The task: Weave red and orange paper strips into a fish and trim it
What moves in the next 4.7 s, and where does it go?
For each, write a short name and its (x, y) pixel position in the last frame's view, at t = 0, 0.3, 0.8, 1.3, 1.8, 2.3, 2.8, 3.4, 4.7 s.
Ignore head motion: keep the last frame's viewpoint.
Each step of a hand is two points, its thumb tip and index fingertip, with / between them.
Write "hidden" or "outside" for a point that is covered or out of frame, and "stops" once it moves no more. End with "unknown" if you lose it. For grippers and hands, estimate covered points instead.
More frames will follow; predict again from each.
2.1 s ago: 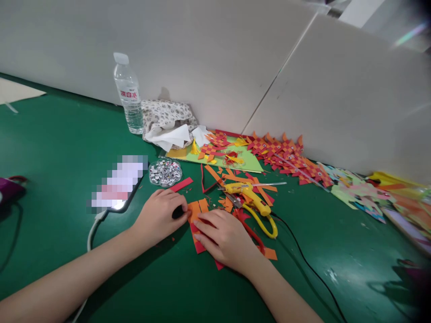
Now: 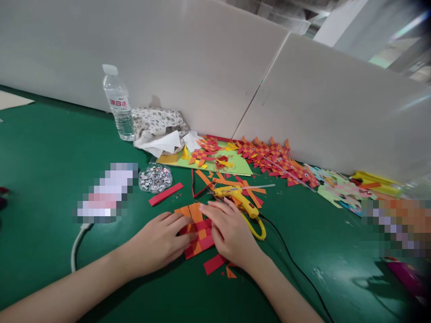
right hand: (216, 223)/(200, 209) (211, 226)/(196, 211) (212, 224)/(198, 208) (212, 223)/(200, 210) (213, 221)/(207, 204) (201, 213)/(192, 198) (212, 215)/(205, 211) (218, 221)/(207, 213) (218, 220)/(209, 209)

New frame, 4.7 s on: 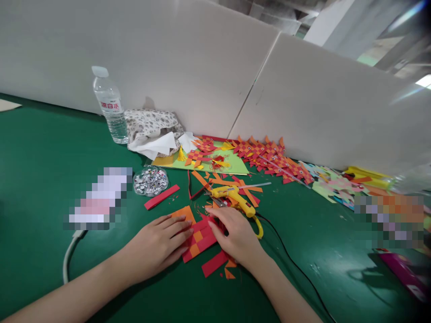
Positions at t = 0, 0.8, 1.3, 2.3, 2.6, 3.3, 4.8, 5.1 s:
yellow hot glue gun: (233, 195) (233, 195) (233, 195) (233, 195) (232, 194) (223, 200) (218, 203) (218, 204)
right hand: (215, 222)/(205, 210) (213, 225)/(204, 212) (203, 242)/(198, 210) (222, 215)/(224, 201) (230, 202)/(240, 188) (229, 209)/(233, 195) (237, 215)/(231, 222) (236, 214)/(232, 219)

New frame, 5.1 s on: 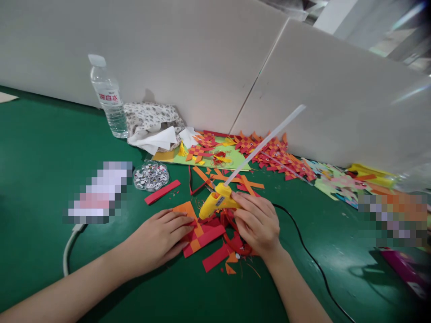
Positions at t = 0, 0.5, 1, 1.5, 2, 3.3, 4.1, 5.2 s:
red and orange woven paper piece: (197, 230) (198, 230) (197, 230) (199, 231) (200, 230) (178, 228) (176, 226) (177, 224)
yellow hot glue gun: (220, 199) (221, 199) (242, 186) (240, 190) (240, 190) (225, 198) (208, 206) (206, 208)
left hand: (188, 241)/(196, 232) (187, 241)/(196, 231) (185, 241)/(198, 228) (191, 243)/(203, 226) (198, 244)/(201, 227) (174, 240)/(176, 237) (175, 241)/(177, 234) (177, 243)/(176, 234)
right hand: (238, 210)/(234, 215) (238, 210)/(231, 213) (245, 195)/(250, 191) (241, 196)/(246, 191) (241, 197)/(245, 193) (230, 206)/(239, 202) (222, 212)/(226, 220) (225, 217)/(220, 227)

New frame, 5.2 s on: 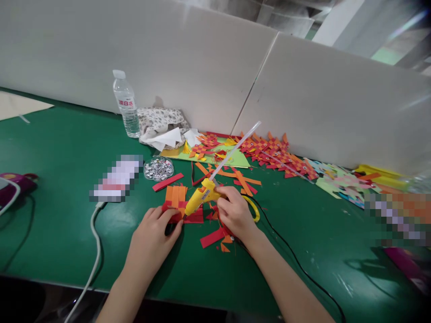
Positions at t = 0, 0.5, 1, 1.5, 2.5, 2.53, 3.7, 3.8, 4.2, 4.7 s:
red and orange woven paper piece: (180, 206) (180, 207) (179, 207) (179, 207) (178, 207) (178, 207) (173, 193) (170, 190) (191, 206) (190, 217)
yellow hot glue gun: (205, 192) (208, 193) (205, 191) (225, 181) stops
left hand: (179, 221)/(179, 215) (178, 221)/(180, 214) (176, 221)/(179, 202) (177, 222)/(181, 199) (175, 229)/(184, 222) (175, 229)/(184, 222) (163, 210)/(168, 209) (156, 205)/(156, 205) (170, 205)/(160, 211) (192, 222)/(182, 200)
right hand: (222, 202)/(217, 210) (224, 200)/(219, 210) (222, 201)/(218, 210) (225, 190)/(233, 195) (195, 215)/(196, 200) (195, 215)/(196, 200) (217, 197)/(215, 190) (216, 198)/(214, 191) (226, 197)/(207, 191) (195, 223)/(199, 199)

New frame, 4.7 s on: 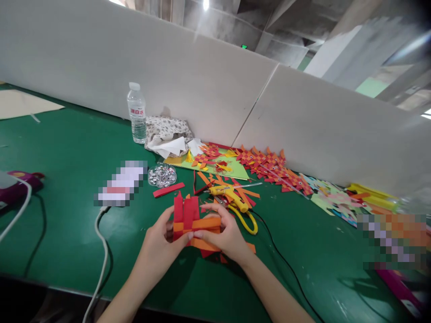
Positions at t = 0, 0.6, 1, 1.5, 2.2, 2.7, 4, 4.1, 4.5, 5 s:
red and orange woven paper piece: (193, 225) (197, 235) (197, 242) (198, 241) (191, 239) (189, 237) stops
left hand: (196, 230)/(185, 207) (194, 238)/(190, 215) (192, 245)/(191, 219) (172, 225)/(167, 199) (174, 232)/(178, 224) (177, 233)/(176, 232) (176, 238)/(183, 234) (179, 238)/(184, 232) (186, 241)/(193, 226) (183, 244)/(192, 237)
right hand: (198, 231)/(202, 208) (201, 227)/(207, 210) (216, 216)/(218, 198) (203, 228)/(207, 216) (191, 217)/(186, 217) (187, 217)/(183, 218) (194, 222)/(196, 218) (195, 235)/(197, 225) (194, 238)/(196, 230) (197, 238)/(199, 241)

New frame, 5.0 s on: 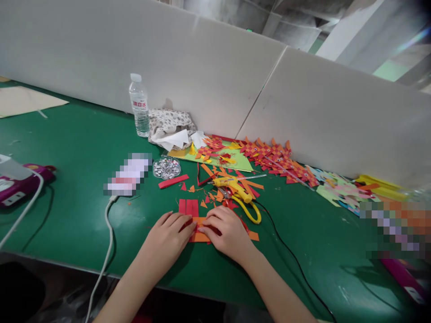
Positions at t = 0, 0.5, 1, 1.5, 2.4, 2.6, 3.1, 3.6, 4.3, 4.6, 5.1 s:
yellow hot glue gun: (232, 185) (232, 185) (232, 185) (232, 185) (231, 185) (231, 184) (211, 191) (209, 191) (216, 184) (223, 182) (224, 186)
left hand: (189, 232)/(197, 226) (188, 231)/(195, 226) (183, 237)/(194, 224) (181, 241)/(195, 225) stops
right hand: (202, 227)/(204, 230) (186, 208)/(187, 200) (186, 206)/(191, 203) (189, 205)/(187, 207) (228, 190)/(239, 178) (231, 190)/(239, 178) (219, 198)/(221, 189) (222, 198)/(220, 199) (223, 195)/(230, 195) (219, 194)/(235, 175) (217, 194)/(230, 175)

